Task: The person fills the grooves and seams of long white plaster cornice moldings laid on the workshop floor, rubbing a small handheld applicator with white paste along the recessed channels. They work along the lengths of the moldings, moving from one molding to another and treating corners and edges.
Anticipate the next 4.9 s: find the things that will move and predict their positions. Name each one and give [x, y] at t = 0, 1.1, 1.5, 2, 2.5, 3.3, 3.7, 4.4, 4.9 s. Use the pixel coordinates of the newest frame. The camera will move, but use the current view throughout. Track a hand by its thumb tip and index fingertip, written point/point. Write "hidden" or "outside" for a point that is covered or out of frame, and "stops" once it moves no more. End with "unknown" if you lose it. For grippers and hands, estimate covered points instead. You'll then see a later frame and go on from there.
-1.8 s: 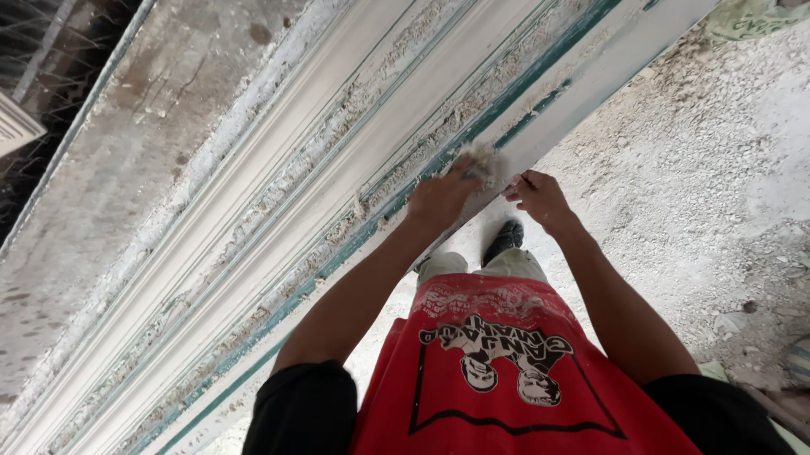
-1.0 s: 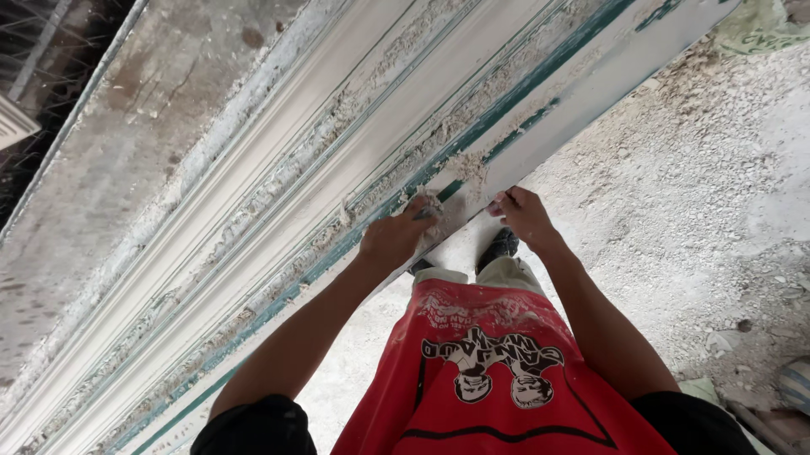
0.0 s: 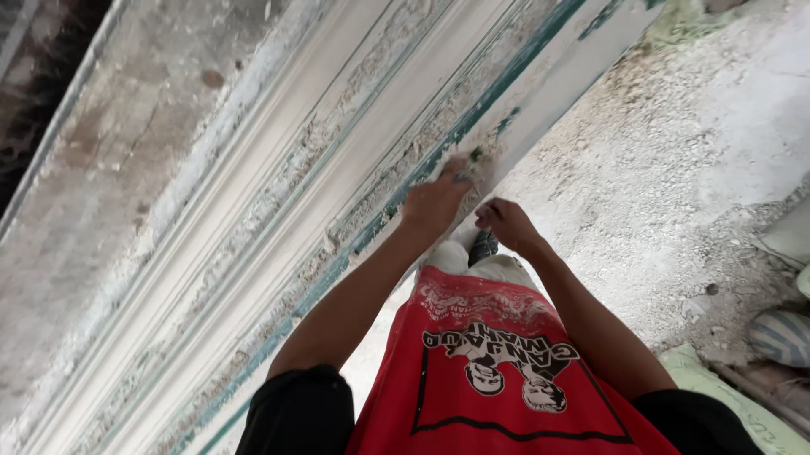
putty knife with purple and yellow handle: [462, 176] [499, 130] [480, 150] [503, 123] [509, 117] [518, 104] [555, 65] [588, 22] [608, 8]
left hand: [449, 200]/[471, 188] [487, 158]/[507, 145] [471, 173]/[496, 159] [496, 148]/[516, 135] [503, 140]/[525, 128] [503, 131]/[530, 117] [538, 99]/[564, 82] [589, 47]/[596, 30] [593, 18]/outside
right hand: [485, 207]/[481, 214] [610, 78]/[600, 77] [609, 68]/[593, 77] [603, 68]/[589, 78] [600, 71]/[585, 81] [599, 72]/[585, 83] [598, 71]/[585, 85] [595, 68]/[581, 83] [604, 57]/[587, 72]

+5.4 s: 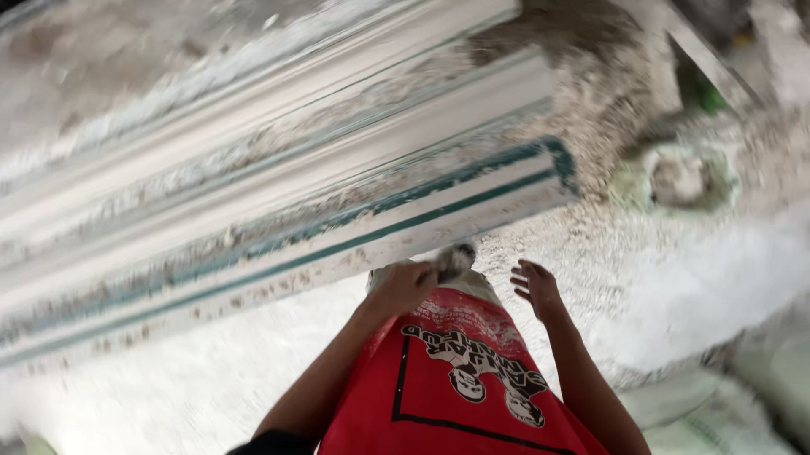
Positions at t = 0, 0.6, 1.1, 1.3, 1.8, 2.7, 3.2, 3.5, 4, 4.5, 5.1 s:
putty knife with purple and yellow handle: [445, 264] [365, 275] [296, 387] [263, 393] [157, 418] outside outside outside outside stops
left hand: [433, 275]/[438, 273] [363, 261]/[362, 250] [274, 370]/[273, 345] [268, 397]/[258, 388] [152, 422]/[159, 410] outside/[8, 412] outside outside outside outside outside
right hand: [523, 262]/[517, 258] [489, 261]/[490, 257] [394, 306]/[397, 302] [333, 318]/[340, 313] [209, 364]/[226, 358] [23, 414]/[43, 397] outside outside outside stops

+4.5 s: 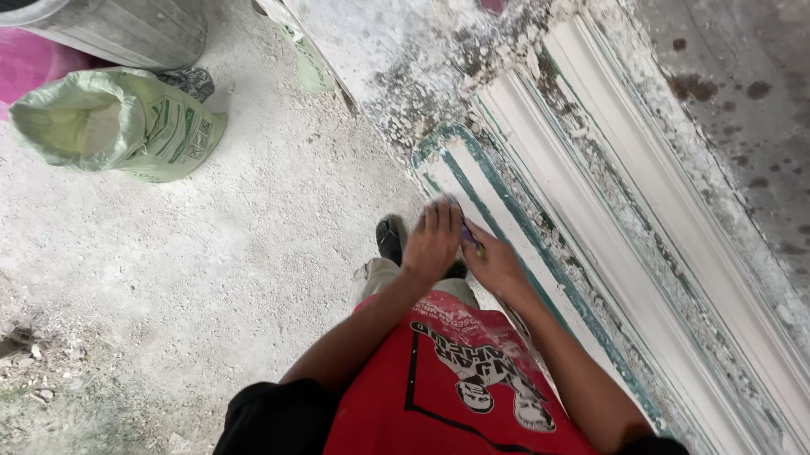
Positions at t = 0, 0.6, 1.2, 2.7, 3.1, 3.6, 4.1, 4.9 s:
putty knife with purple and yellow handle: [464, 231] [452, 206] [444, 205] [458, 236] [460, 244] [473, 269] [430, 232] [377, 167]
left hand: [453, 228]/[446, 194] [450, 222]/[439, 188] [441, 220]/[435, 185] [444, 233]/[451, 208] [445, 241]/[450, 215] [444, 270]/[466, 244] [415, 241]/[425, 243] [385, 180]/[368, 166]
right hand: [460, 240]/[463, 213] [454, 225]/[457, 199] [446, 224]/[450, 199] [460, 248]/[466, 221] [460, 256]/[464, 227] [472, 288]/[485, 263] [425, 242]/[432, 223] [437, 316]/[445, 301]

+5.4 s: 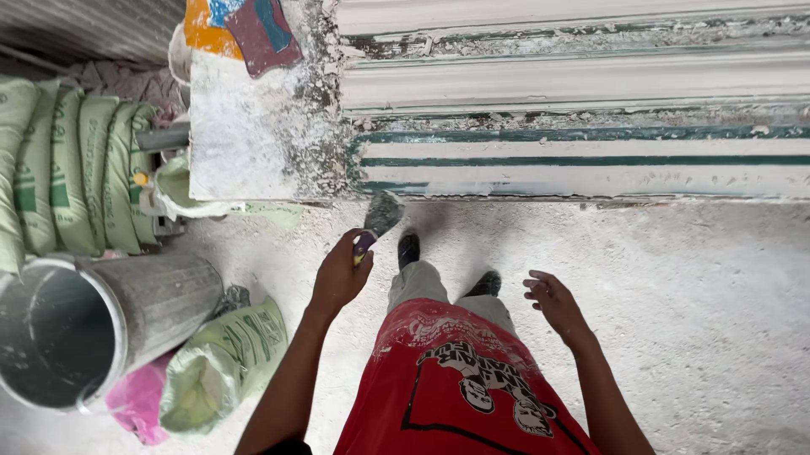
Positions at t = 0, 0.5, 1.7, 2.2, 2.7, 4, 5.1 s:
putty knife with purple and yellow handle: [375, 225] [389, 199] [387, 202] [432, 200] [462, 203] hidden [491, 214]
left hand: [370, 256]/[358, 232] [361, 224]/[391, 204] [353, 209]/[390, 216] [399, 212]/[433, 216] [430, 215]/[461, 217] [367, 238]/[378, 222] [465, 239]/[477, 222]
right hand: [535, 284]/[530, 273] [469, 229]/[472, 219] [447, 221]/[442, 212] [477, 231]/[472, 223] [483, 238]/[475, 239] [529, 279]/[523, 275] [525, 297]/[520, 289]

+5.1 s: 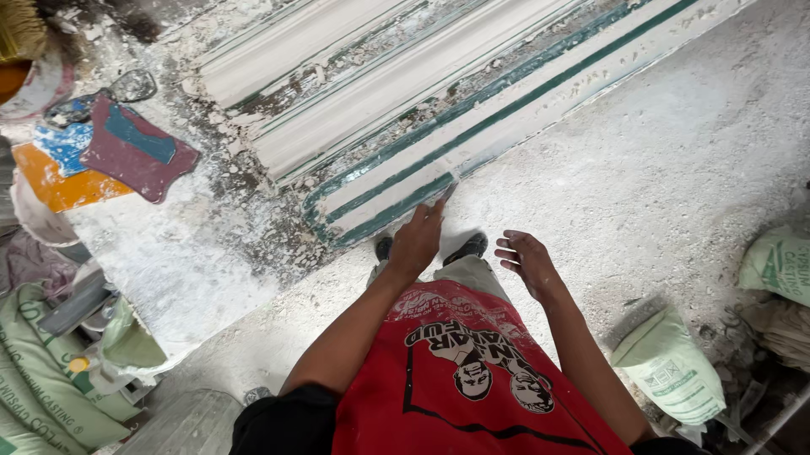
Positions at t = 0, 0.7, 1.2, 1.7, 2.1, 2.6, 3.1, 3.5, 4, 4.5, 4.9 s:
putty knife with purple and yellow handle: [449, 188] [400, 202] [412, 199] [438, 185] [481, 154] [519, 129] [545, 108] [539, 112] [523, 121] [572, 96] [619, 78]
left hand: [440, 223]/[441, 202] [381, 229]/[411, 210] [395, 220]/[423, 207] [421, 204]/[447, 194] [466, 174]/[490, 167] [501, 147]/[525, 142] [525, 124]/[548, 120] [519, 126]/[541, 126] [503, 137]/[524, 138] [555, 111]/[577, 108] [610, 95]/[615, 95]
right hand: [514, 238]/[504, 234] [526, 203]/[514, 202] [504, 164]/[491, 159] [504, 159]/[491, 158] [520, 162]/[510, 156] [542, 176]/[530, 172] [564, 189]/[552, 185] [586, 198]/[574, 194] [603, 188]/[589, 184] [611, 155]/[597, 150] [594, 131]/[585, 124]

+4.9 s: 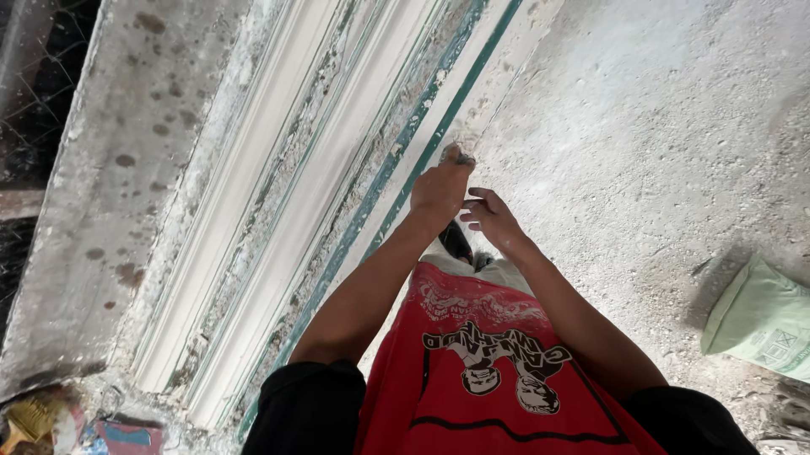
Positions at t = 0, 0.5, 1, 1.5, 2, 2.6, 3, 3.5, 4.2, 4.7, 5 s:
putty knife with purple and yellow handle: [459, 158] [452, 167] [425, 193] [439, 169] [474, 111] [486, 105] [523, 44] [536, 23] [501, 90] [511, 68] [537, 20]
left hand: [457, 182]/[468, 171] [441, 193]/[465, 170] [410, 223]/[440, 199] [432, 194]/[459, 171] [466, 143]/[489, 118] [475, 133]/[498, 110] [520, 69]/[533, 54] [525, 54]/[546, 30] [485, 120]/[519, 88] [501, 100]/[529, 67] [521, 54]/[549, 26]
right hand: [474, 205]/[469, 193] [489, 168]/[484, 158] [517, 97]/[507, 89] [518, 75]/[507, 78] [531, 61]/[520, 57] [544, 58]/[532, 55] [564, 57]/[542, 63] [577, 38]/[565, 38] outside/[559, 4] outside outside

